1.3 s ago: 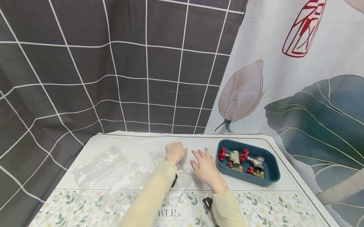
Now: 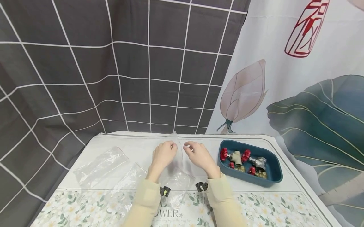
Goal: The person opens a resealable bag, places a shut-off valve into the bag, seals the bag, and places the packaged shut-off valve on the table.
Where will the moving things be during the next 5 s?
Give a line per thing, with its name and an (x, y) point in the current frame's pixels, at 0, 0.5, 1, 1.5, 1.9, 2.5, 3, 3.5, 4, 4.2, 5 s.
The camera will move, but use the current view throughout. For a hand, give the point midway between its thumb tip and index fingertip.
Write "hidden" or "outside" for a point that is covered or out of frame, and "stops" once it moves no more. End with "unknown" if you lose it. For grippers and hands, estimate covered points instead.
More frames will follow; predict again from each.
clear resealable plastic bag: (175, 160) (180, 160) (182, 160) (182, 160) (178, 159) (176, 159) (178, 158) stops
left hand: (177, 148) (180, 151) (175, 151) (170, 153) (162, 154) (168, 145) (175, 152) (178, 153) (177, 153) (177, 152) (174, 152)
right hand: (186, 147) (186, 150) (194, 149) (199, 147) (193, 149) (190, 151) (190, 153) (194, 146) (196, 143) (202, 140) (244, 154)

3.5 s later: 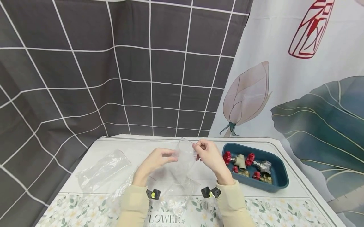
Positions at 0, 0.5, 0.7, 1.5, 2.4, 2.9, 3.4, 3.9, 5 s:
small brass shut-off valve with red handwheel: (242, 172) (242, 172) (242, 172) (242, 172) (242, 172) (239, 171) (237, 170) (236, 167) (223, 144)
right hand: (196, 149) (199, 147) (204, 144) (248, 158) (250, 169) unknown

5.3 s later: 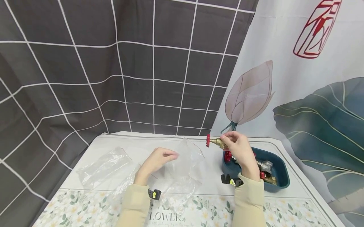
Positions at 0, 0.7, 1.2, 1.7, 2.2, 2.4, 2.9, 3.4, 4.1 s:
small brass shut-off valve with red handwheel: (217, 142) (202, 151) (195, 154) (192, 156) (189, 158) (188, 158) (186, 158) (185, 157) (188, 164)
left hand: (180, 157) (181, 157) (184, 156) (186, 156) (191, 161) (192, 160) (191, 155) (189, 148) (184, 147)
right hand: (224, 138) (208, 145) (200, 149) (197, 150) (191, 153) (189, 154) (191, 147) (198, 148) (197, 152)

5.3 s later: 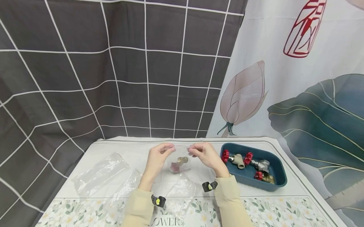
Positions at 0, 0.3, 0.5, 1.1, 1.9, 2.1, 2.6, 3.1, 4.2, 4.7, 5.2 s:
left hand: (177, 148) (176, 149) (174, 150) (178, 155) stops
right hand: (190, 151) (192, 152) (193, 152) (186, 154) (182, 156) (181, 156) (181, 156) (183, 157) (187, 157) stops

